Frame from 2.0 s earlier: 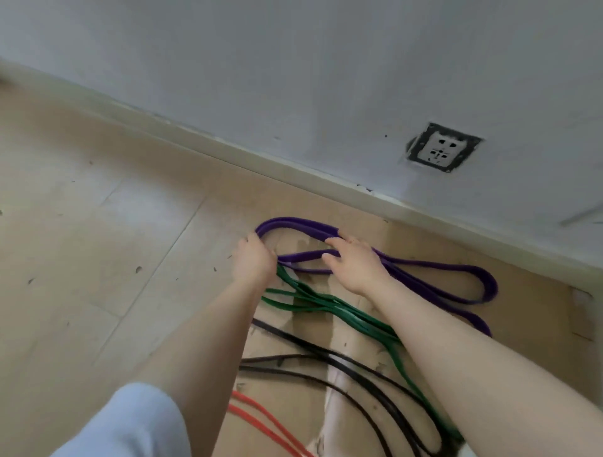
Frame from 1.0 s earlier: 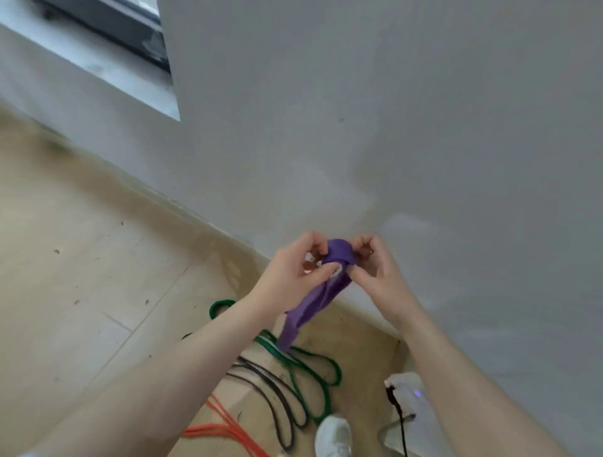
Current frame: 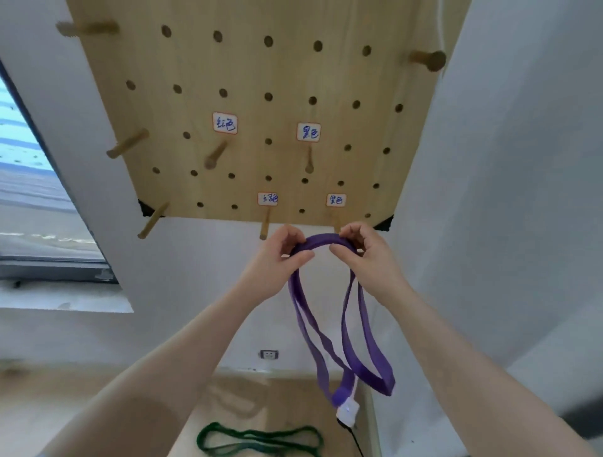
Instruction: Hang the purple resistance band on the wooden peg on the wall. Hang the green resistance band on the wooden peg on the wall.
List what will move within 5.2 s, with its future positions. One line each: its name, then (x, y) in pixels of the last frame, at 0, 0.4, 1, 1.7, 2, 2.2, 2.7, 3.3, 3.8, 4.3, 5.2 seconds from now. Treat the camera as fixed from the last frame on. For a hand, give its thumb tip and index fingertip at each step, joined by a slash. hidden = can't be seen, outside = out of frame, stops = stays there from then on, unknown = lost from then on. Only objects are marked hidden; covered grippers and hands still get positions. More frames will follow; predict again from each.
purple resistance band: (339, 325) (340, 268) (337, 264) (384, 277) stops
green resistance band: (259, 439) (259, 439) (259, 439) (259, 439) (259, 439) (259, 439) (280, 439) (271, 427) (229, 360) (233, 377) (278, 274)
left hand: (310, 252)/(306, 245) (332, 212)/(328, 214) (326, 220)/(322, 223) (164, 369)/(171, 364) (130, 408)/(138, 404) (142, 431)/(148, 428) (200, 437)/(193, 435) (224, 405)/(217, 404) (185, 350)/(174, 340) (157, 277)/(152, 266) (256, 197)/(255, 194)
right hand: (330, 243)/(338, 236) (342, 208)/(350, 205) (345, 220)/(343, 220) (219, 373)/(219, 375) (185, 411)/(186, 412) (191, 425)/(194, 426) (223, 427)/(225, 416) (245, 392)/(245, 387) (212, 348)/(218, 325) (166, 301)/(182, 280) (271, 199)/(276, 193)

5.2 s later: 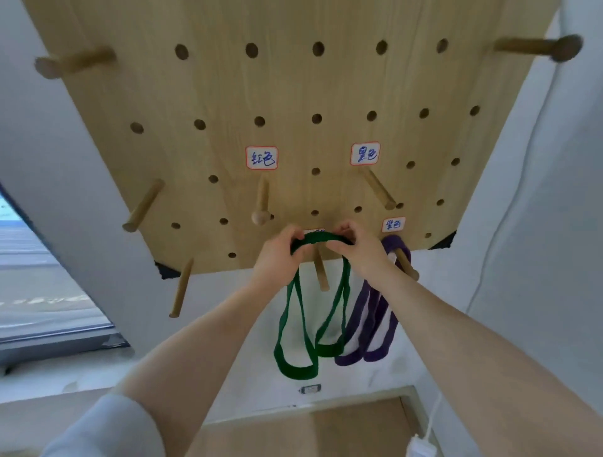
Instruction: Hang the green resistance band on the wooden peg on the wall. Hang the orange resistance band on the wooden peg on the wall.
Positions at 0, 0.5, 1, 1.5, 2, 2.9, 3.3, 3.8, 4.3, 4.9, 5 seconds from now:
green resistance band: (313, 306) (313, 319) stops
orange resistance band: outside outside outside outside outside outside outside outside (293, 354) (265, 262) (265, 272)
left hand: (306, 241)/(301, 236) (307, 258)/(305, 256) (282, 374)/(280, 357) outside outside outside outside outside (257, 254)/(260, 243) (259, 173)/(262, 171) (255, 189)/(257, 177)
right hand: (325, 241)/(330, 233) (325, 267)/(321, 264) (346, 364)/(340, 359) outside outside outside outside outside (278, 248)/(276, 239) (277, 162)/(278, 163) (275, 175)/(276, 174)

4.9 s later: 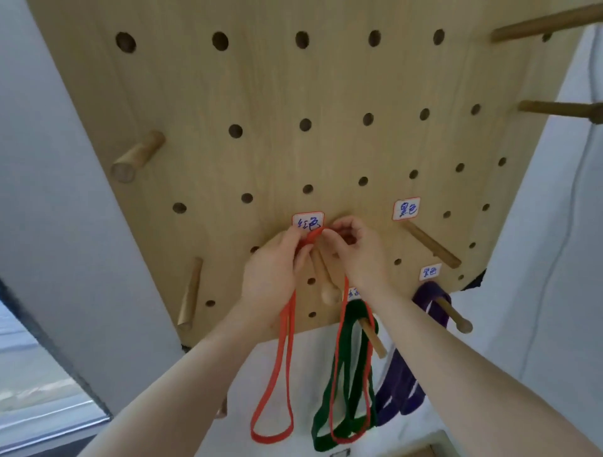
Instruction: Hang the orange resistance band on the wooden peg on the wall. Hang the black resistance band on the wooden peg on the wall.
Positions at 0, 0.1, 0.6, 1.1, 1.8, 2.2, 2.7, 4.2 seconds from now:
orange resistance band: (316, 335) (315, 345) (322, 323) (328, 328) (310, 322) stops
left hand: (307, 241)/(306, 237) (299, 256)/(300, 243) (305, 306)/(296, 310) (308, 324)/(312, 312) (283, 333)/(286, 326) (300, 375)/(303, 345) outside outside
right hand: (323, 227)/(327, 229) (320, 240)/(323, 240) (343, 298)/(345, 287) (375, 345)/(374, 340) (345, 305)/(341, 313) (348, 339)/(338, 316) outside outside

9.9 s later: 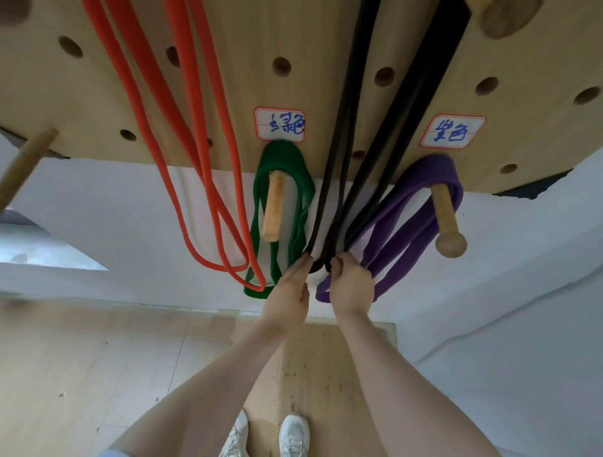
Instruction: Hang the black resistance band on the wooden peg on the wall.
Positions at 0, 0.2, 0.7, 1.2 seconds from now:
orange resistance band: (193, 151) (193, 151) (201, 125) (214, 121)
black resistance band: (372, 141) (374, 141) (378, 123) (378, 123)
left hand: (300, 282)/(310, 252) (289, 302)/(303, 290) (245, 242)/(209, 215) (190, 224)/(175, 224)
right hand: (340, 257)/(338, 259) (339, 278)/(335, 271) (250, 261)/(255, 260) (260, 245)/(266, 251)

